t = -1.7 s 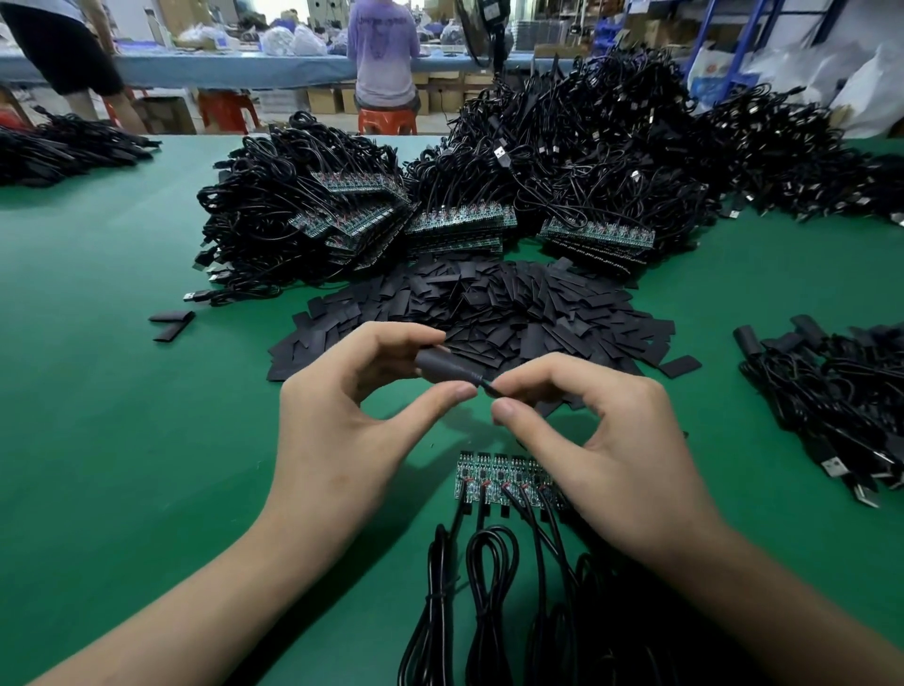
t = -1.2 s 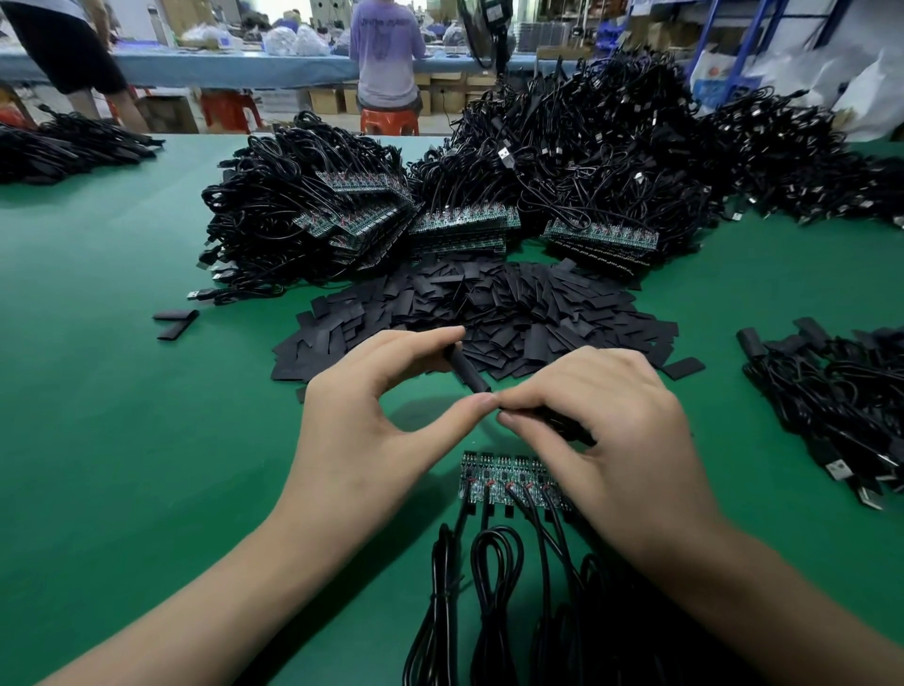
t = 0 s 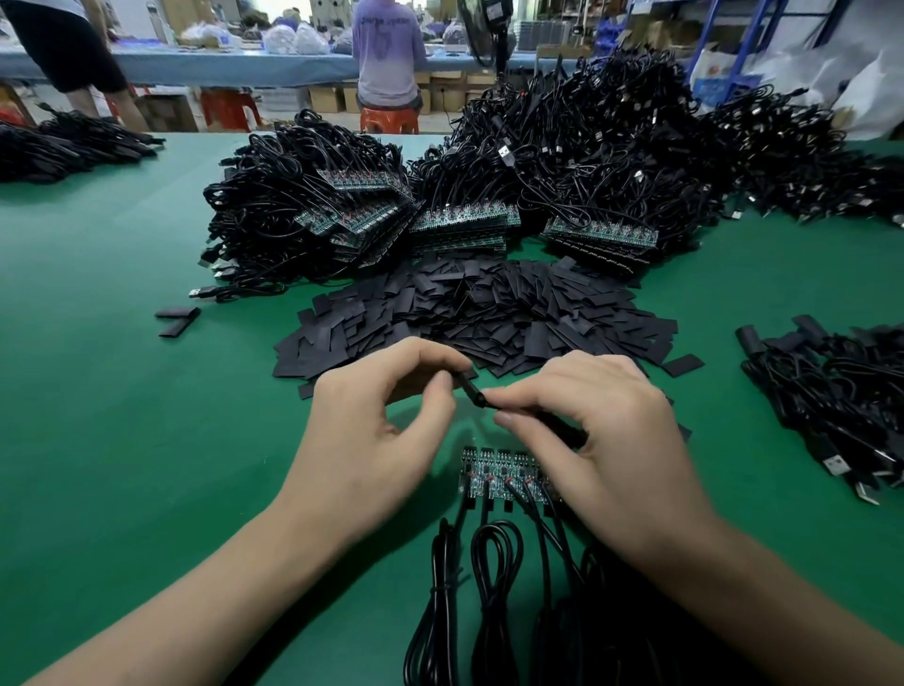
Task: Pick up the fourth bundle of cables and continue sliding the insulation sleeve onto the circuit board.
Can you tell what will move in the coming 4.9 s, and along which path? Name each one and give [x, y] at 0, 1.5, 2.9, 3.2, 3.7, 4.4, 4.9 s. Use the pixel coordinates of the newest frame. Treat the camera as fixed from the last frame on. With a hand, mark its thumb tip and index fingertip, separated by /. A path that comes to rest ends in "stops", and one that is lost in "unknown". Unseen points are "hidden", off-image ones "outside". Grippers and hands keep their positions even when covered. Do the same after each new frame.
circuit board strip with black cables: [506, 477] [535, 458] [499, 471] stops
black USB cable with circuit board: [558, 426] [883, 393] [780, 392] stops
black insulation sleeve: [469, 388] [740, 335] [746, 328] stops
black USB cable with circuit board: [442, 587] [442, 587] [426, 532] [509, 464] [611, 450] [572, 397] [556, 396]
black insulation sleeve: hidden hidden hidden hidden [424, 333] [487, 398] [487, 424]
left hand: [441, 376]/[468, 369] [477, 443]/[486, 427] [455, 379]/[447, 386] [416, 348]/[420, 333] [448, 352]/[436, 312] [458, 392]/[477, 383] [504, 451]/[504, 404]
right hand: [500, 416]/[486, 397] [787, 390]/[754, 341] [451, 413]/[449, 409] [519, 337]/[492, 366] [540, 347]/[524, 383] [504, 382]/[510, 402] [508, 378]/[530, 419]

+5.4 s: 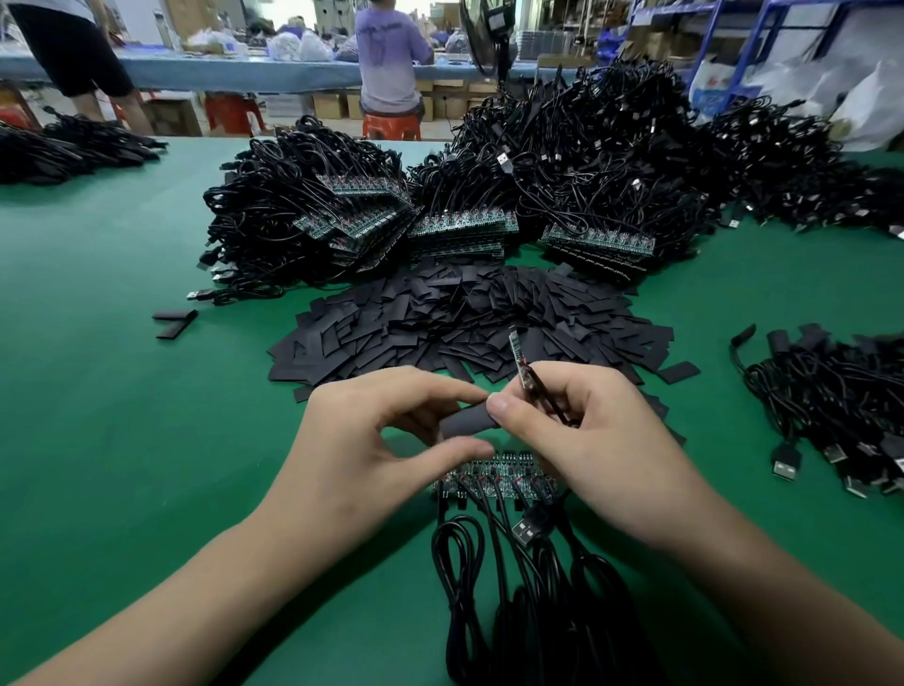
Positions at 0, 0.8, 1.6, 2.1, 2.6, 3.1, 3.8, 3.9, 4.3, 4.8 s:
black USB cable with circuit board: [559, 410] [552, 461] [541, 477] [550, 461] [550, 465] [548, 464] [530, 464] [527, 459] [534, 439] [545, 450]
black insulation sleeve: [468, 420] [457, 408] [457, 432] [453, 418] [455, 423] [449, 420] [455, 419] [457, 399] [456, 391] [453, 392]
left hand: [492, 447]/[490, 399] [461, 421]/[465, 395] [467, 441]/[472, 414] [463, 429]/[469, 400] [467, 432]/[472, 401] [468, 430]/[471, 404] [472, 425]/[473, 398] [469, 412]/[463, 370] [474, 416]/[455, 341] [467, 420]/[463, 357]
right hand: [491, 397]/[496, 422] [507, 408]/[558, 464] [492, 431]/[532, 490] [503, 417]/[504, 445] [494, 423]/[500, 462] [499, 425]/[500, 466] [491, 417]/[483, 451] [488, 413]/[486, 445] [487, 424]/[483, 439] [482, 429]/[465, 424]

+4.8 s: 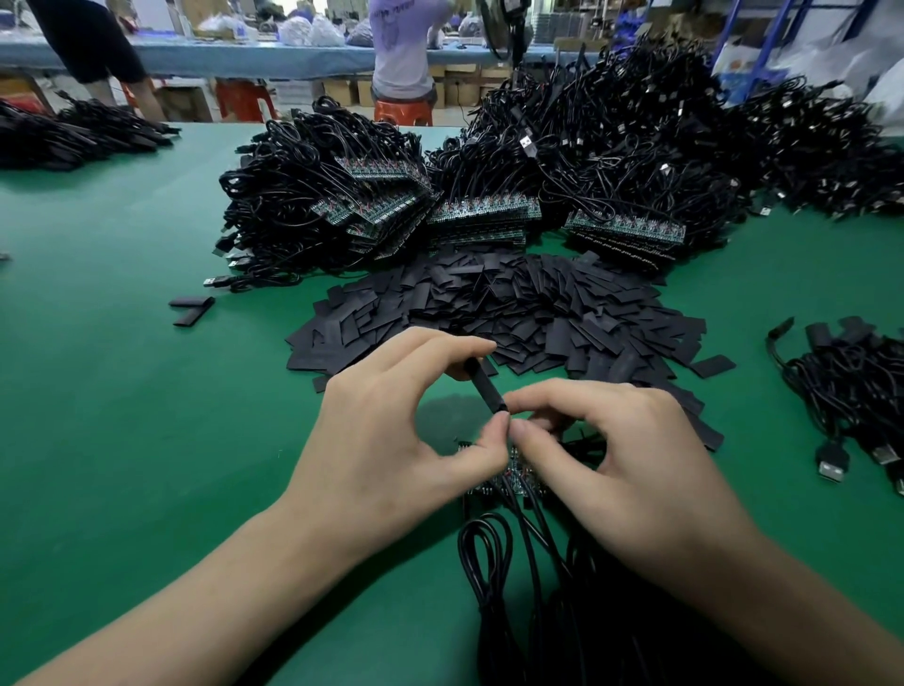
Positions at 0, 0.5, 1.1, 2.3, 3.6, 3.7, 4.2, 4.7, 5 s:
circuit board strip with black cables: [514, 475] [514, 475] [514, 475] [540, 474] [509, 423] [502, 427] [493, 434] [508, 443] [508, 443]
black USB cable with circuit board: [582, 447] [566, 453] [576, 456] [880, 385] hidden hidden hidden hidden hidden
black insulation sleeve: [484, 385] [486, 405] [485, 391] [770, 328] hidden hidden hidden hidden hidden
black USB cable with circuit board: [486, 581] [486, 581] [486, 581] [486, 581] [435, 531] [421, 499] [423, 499] [574, 394] [706, 393]
left hand: [500, 414]/[494, 348] [488, 426]/[497, 386] [505, 424]/[490, 348] [509, 460]/[495, 439] [460, 380]/[467, 392] [429, 346]/[440, 352] [462, 365]/[451, 364] [511, 344]/[525, 358] [645, 421]/[624, 393]
right hand: [516, 425]/[497, 418] [510, 434]/[495, 434] [513, 425]/[489, 417] [742, 391]/[745, 340] [477, 384]/[478, 408] [477, 389]/[482, 415] [475, 375]/[471, 376] [578, 280]/[562, 317] [643, 300]/[642, 340]

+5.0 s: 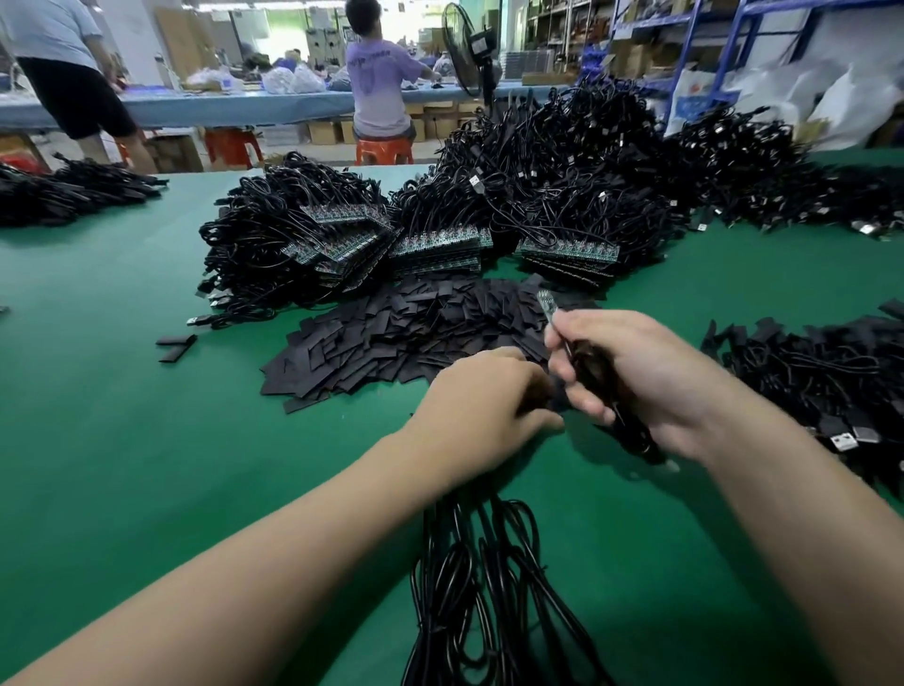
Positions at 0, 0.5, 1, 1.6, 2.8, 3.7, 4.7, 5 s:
black USB cable with circuit board: [605, 389] [609, 397] [561, 414] [525, 421] [519, 441] [503, 450] [474, 423] [476, 415]
black insulation sleeve: hidden [555, 378] [499, 392] [430, 383] [427, 405] [438, 416] [421, 380] [423, 381]
left hand: [568, 419]/[553, 396] [561, 411]/[545, 399] [484, 392]/[485, 386] [440, 399]/[434, 376] [435, 416]/[437, 391] [451, 423]/[456, 402] [442, 399]/[423, 338] [439, 399]/[417, 341]
right hand: [551, 315]/[550, 349] [561, 314]/[556, 353] [499, 352]/[518, 384] [488, 366]/[495, 417] [480, 399]/[509, 442] [461, 415]/[460, 452] [441, 433]/[440, 407] [455, 422]/[443, 394]

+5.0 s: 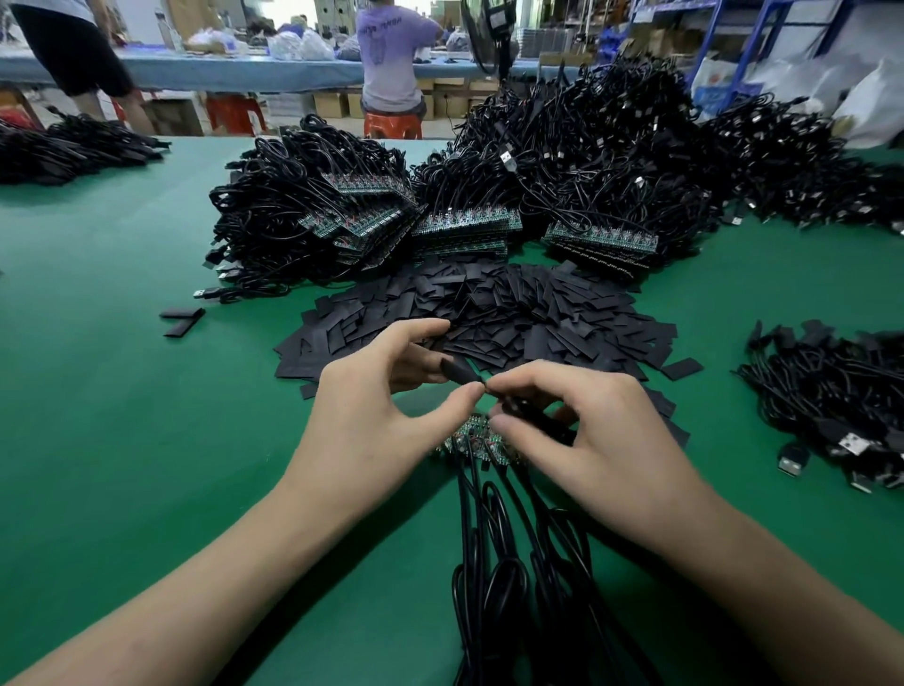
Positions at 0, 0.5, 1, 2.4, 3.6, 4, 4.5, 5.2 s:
circuit board strip with black cables: [476, 441] [484, 441] [498, 406] [526, 382] [509, 397] [545, 437] stops
black USB cable with circuit board: [537, 417] [704, 368] stops
black USB cable with circuit board: hidden [472, 587] [482, 604] [464, 529] [442, 494] [451, 400] [479, 319] [470, 343]
left hand: [479, 393]/[455, 328] [481, 460]/[469, 412] [478, 421]/[465, 391] [477, 390]/[482, 446] [406, 306]/[417, 307] [494, 193]/[504, 172] [450, 410]/[438, 359] [435, 318]/[426, 335]
right hand: [495, 419]/[483, 388] [690, 338]/[716, 305] [462, 447]/[451, 437] [510, 377]/[511, 420] [473, 389]/[473, 387] [444, 315]/[418, 296] [544, 225]/[534, 222] [490, 294]/[484, 287]

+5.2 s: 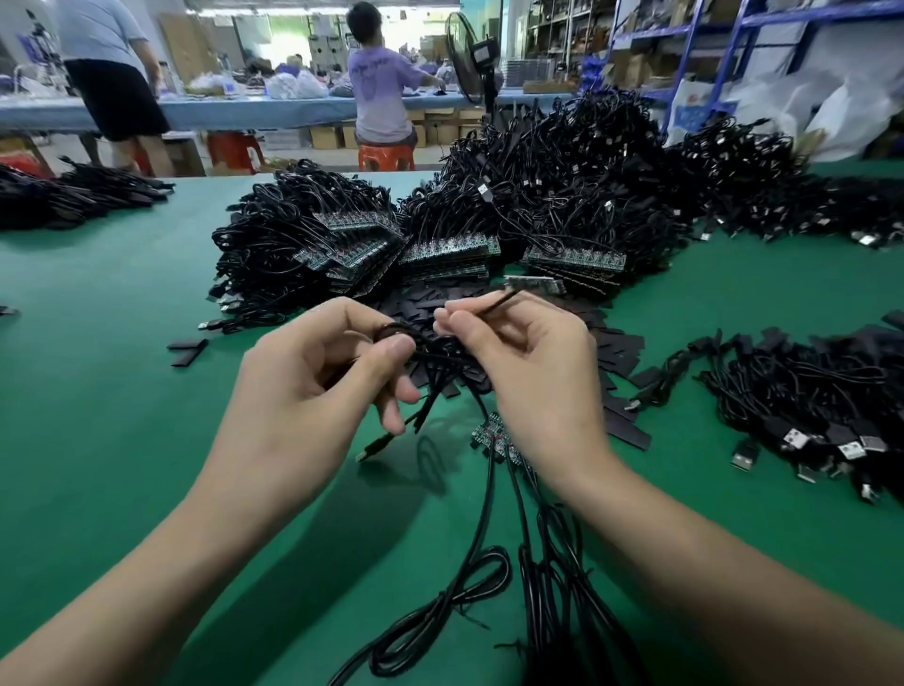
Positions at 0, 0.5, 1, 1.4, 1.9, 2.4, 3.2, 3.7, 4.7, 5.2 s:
black USB cable with circuit board: [438, 361] [662, 405] [598, 469] [608, 480] [593, 526] [541, 448] [529, 426] [518, 427] stops
black insulation sleeve: hidden hidden hidden [511, 379] [457, 407] [419, 395] [434, 414] [432, 415] [440, 420] [439, 418]
left hand: [406, 341]/[401, 356] [322, 456]/[331, 537] [527, 404]/[498, 393] [511, 385]/[502, 376] [480, 431]/[473, 398] [434, 404]/[434, 384] [439, 422]/[443, 397] [437, 410]/[427, 406] [445, 424]/[448, 400] [443, 422]/[448, 399]
right hand: [459, 318]/[453, 312] [550, 280]/[537, 279] [531, 332]/[517, 350] [553, 310]/[515, 356] [478, 384]/[490, 413] [488, 376]/[490, 426] [473, 403]/[487, 454] [457, 414]/[456, 441] stops

